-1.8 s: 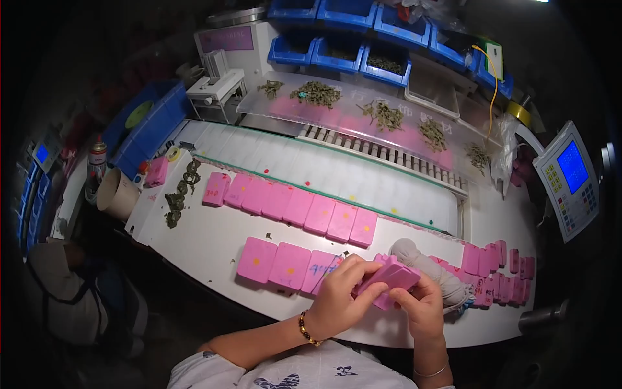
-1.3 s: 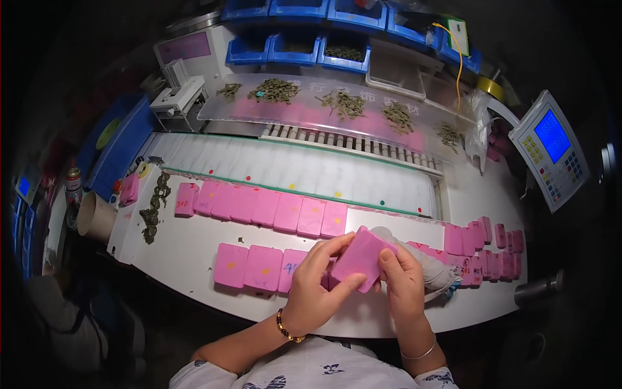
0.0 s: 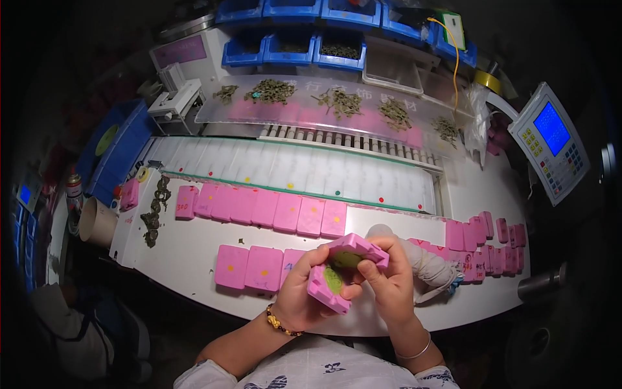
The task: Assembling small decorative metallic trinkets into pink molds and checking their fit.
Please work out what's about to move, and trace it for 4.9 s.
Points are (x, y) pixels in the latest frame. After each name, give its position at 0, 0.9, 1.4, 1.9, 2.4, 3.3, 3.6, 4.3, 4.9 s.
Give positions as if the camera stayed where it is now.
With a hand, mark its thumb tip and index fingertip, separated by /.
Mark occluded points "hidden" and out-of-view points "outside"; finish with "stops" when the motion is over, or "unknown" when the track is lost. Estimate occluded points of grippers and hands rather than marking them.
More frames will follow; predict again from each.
pink mold with blue writing: (345, 270) (354, 281) (349, 266) (342, 274) (353, 258) (342, 261) (344, 264) (341, 254) (345, 250)
left hand: (319, 242)/(357, 250) (331, 273)/(340, 257) (324, 268)/(335, 254) (342, 284)/(337, 258) (347, 275)/(320, 233) (335, 282)/(337, 284) (337, 289)/(339, 289) (332, 265)/(313, 246) (350, 275)/(334, 254)
right hand: (356, 266)/(364, 251) (351, 287)/(358, 271) (374, 267)/(360, 251) (346, 289)/(354, 269) (375, 250)/(373, 236) (366, 258)/(352, 232) (368, 259)/(349, 235) (360, 261)/(359, 232) (348, 262)/(354, 236)

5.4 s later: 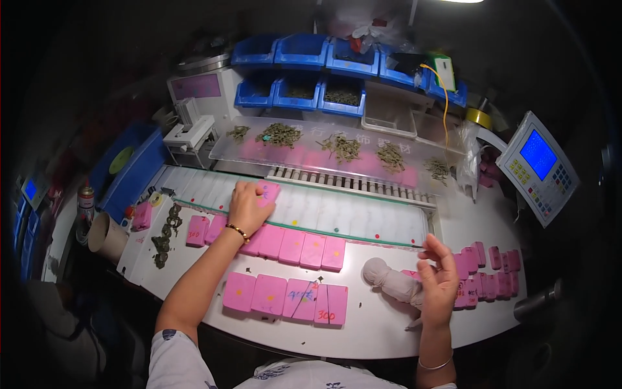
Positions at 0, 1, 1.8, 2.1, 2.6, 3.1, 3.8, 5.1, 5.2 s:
pink mold with blue writing: (267, 193) (203, 171) (203, 171) (203, 171) (203, 171) (203, 171) (203, 171) hidden hidden
pink mold marked 300 in red: (331, 305) (331, 305) (331, 305) (331, 305) (331, 305) (341, 305) (391, 295) (385, 288) (384, 288)
black rubber band: (328, 303) (328, 303) (328, 303) (328, 303) (328, 303) (328, 303) (386, 292) hidden hidden
left hand: (270, 204)/(258, 192) (312, 305)/(315, 292) (308, 303)/(309, 296) (303, 306)/(304, 298) (302, 304)/(301, 292) (333, 330)/(346, 289) (370, 318)/(369, 288) (317, 266)/(341, 277) (333, 277)/(350, 304)
right hand: (416, 265)/(428, 237) (520, 215)/(529, 208) (535, 212)/(535, 205) (533, 215)/(535, 209) (543, 216)/(544, 206) (528, 209)/(535, 194) (388, 302)/(393, 264) (406, 288)/(376, 257) (391, 294)/(378, 257)

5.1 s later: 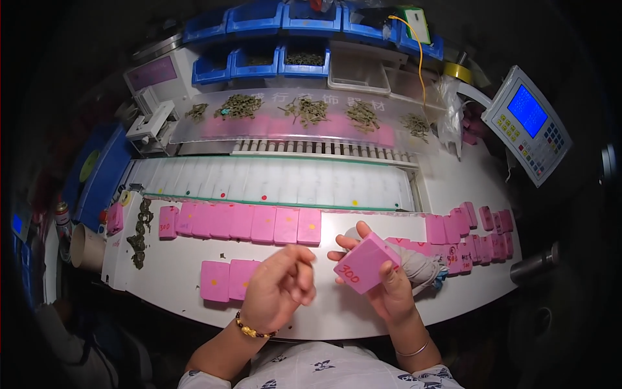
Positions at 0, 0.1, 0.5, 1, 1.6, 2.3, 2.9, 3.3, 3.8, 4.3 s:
pink mold marked 300 in red: (366, 264) (365, 263) (352, 275) (373, 253) (352, 264) (310, 258) (310, 285) (315, 289) (314, 280) (306, 237)
round pink mold insert with blue face: hidden hidden hidden (323, 281) (250, 274) stops
dark olive round trinket: hidden hidden hidden (377, 253) (341, 248) (291, 239) (310, 259) (314, 271) (311, 265) (319, 261)
left hand: (285, 246)/(313, 256) (305, 258)/(328, 285) (339, 280)/(350, 286) (314, 280)/(316, 299) (306, 288)/(289, 245) (273, 243)/(306, 210) (294, 237)/(320, 242) (304, 242)/(323, 258) (282, 229)/(308, 243) (285, 235)/(305, 238)
right hand: (390, 264)/(353, 228) (373, 272)/(355, 228) (335, 295)/(338, 241) (410, 236)/(364, 221) (331, 295)/(352, 236) (323, 310)/(345, 263) (333, 271)/(336, 242) (325, 273)/(330, 260) (320, 279)/(322, 255) (308, 270)/(318, 258)

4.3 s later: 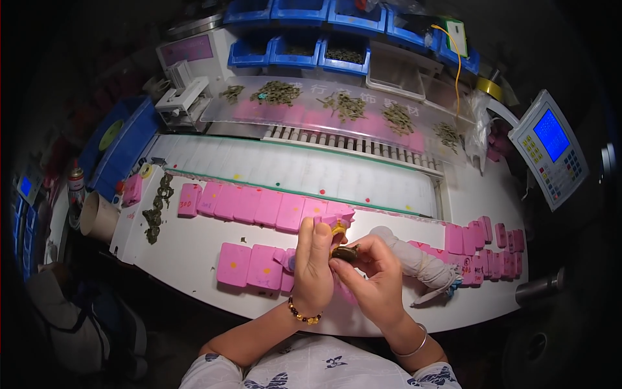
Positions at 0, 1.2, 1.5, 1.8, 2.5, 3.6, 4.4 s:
pink mold marked 300 in red: (336, 229) (361, 289) (367, 293) (369, 295) (343, 290) (308, 282) (188, 180)
dark olive round trinket: (345, 254) (385, 259) (392, 254) (389, 255) (387, 271) (336, 240) hidden
left hand: (317, 224)/(334, 229) (356, 258)/(363, 253) (360, 265)/(363, 259) (363, 266)/(362, 261) (353, 257)/(357, 265) (317, 238)/(320, 248) (165, 145)/(185, 153)
right hand: (333, 262)/(344, 251) (383, 264)/(385, 257) (384, 258)/(385, 255) (376, 264)/(378, 254) (390, 268)/(385, 257) (368, 259)/(369, 241) (354, 265)/(353, 252)

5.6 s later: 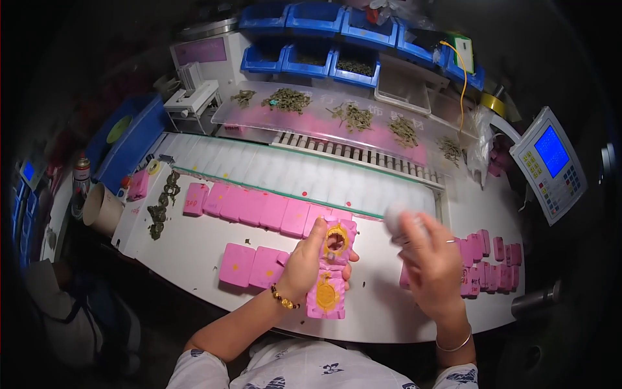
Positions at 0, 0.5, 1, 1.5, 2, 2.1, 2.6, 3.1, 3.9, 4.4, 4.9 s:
pink mold marked 300 in red: (330, 269) (318, 256) (299, 237) (220, 214) (242, 234) (244, 236) (264, 241) (299, 246) (350, 244) (353, 245) (353, 254)
round pink mold insert with blue face: (283, 259) (283, 259) (283, 259) (283, 259) (335, 254) (363, 241) (365, 248) (365, 244) (348, 256) (353, 254) (348, 250)
gray cloth powder pouch: (413, 241) (400, 238) (359, 273) (367, 283) stops
black rubber band: hidden hidden hidden hidden hidden hidden hidden (286, 213) (316, 239) (315, 234) (328, 235)
left hand: (317, 218)/(349, 244) (290, 207)/(337, 235) (251, 219)/(315, 202) (163, 196)/(209, 166) (186, 206)/(241, 186) (192, 206)/(248, 191) (220, 202)/(273, 197) (289, 218)/(313, 222) (351, 264)/(348, 229) (357, 268)/(346, 230) (348, 260)/(345, 246)
right hand: (408, 253)/(407, 215) (404, 256)/(400, 213) (360, 284)/(348, 253) (329, 276)/(323, 242) (331, 264)/(335, 254) (353, 244)/(360, 243) (366, 244)/(362, 243) (371, 241)/(368, 235) (356, 253)/(364, 245) (358, 252)/(353, 242) (359, 258)/(363, 242)

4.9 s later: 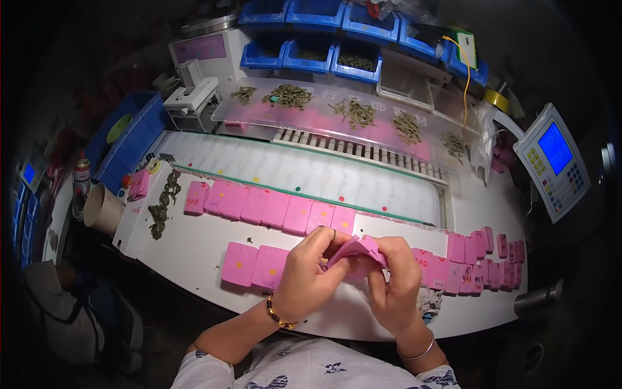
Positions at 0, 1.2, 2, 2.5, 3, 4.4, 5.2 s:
pink mold marked 300 in red: (358, 253) (365, 248) (347, 272) (345, 265) (347, 269) (346, 254) (351, 263)
round pink mold insert with blue face: (354, 250) (357, 252) (356, 243) (346, 241) (353, 245) (337, 234) hidden
left hand: (353, 259)/(350, 244) (355, 263)/(353, 238) (340, 243)/(349, 239) (337, 239)/(345, 235) (339, 246)/(345, 236) (334, 244)/(335, 225) (342, 255)/(344, 237)
right hand: (364, 257)/(368, 241) (376, 251)/(383, 236) (374, 249)/(371, 237) (353, 262)/(359, 242) (366, 258)/(361, 241) (372, 265)/(382, 234) (366, 271)/(381, 255)

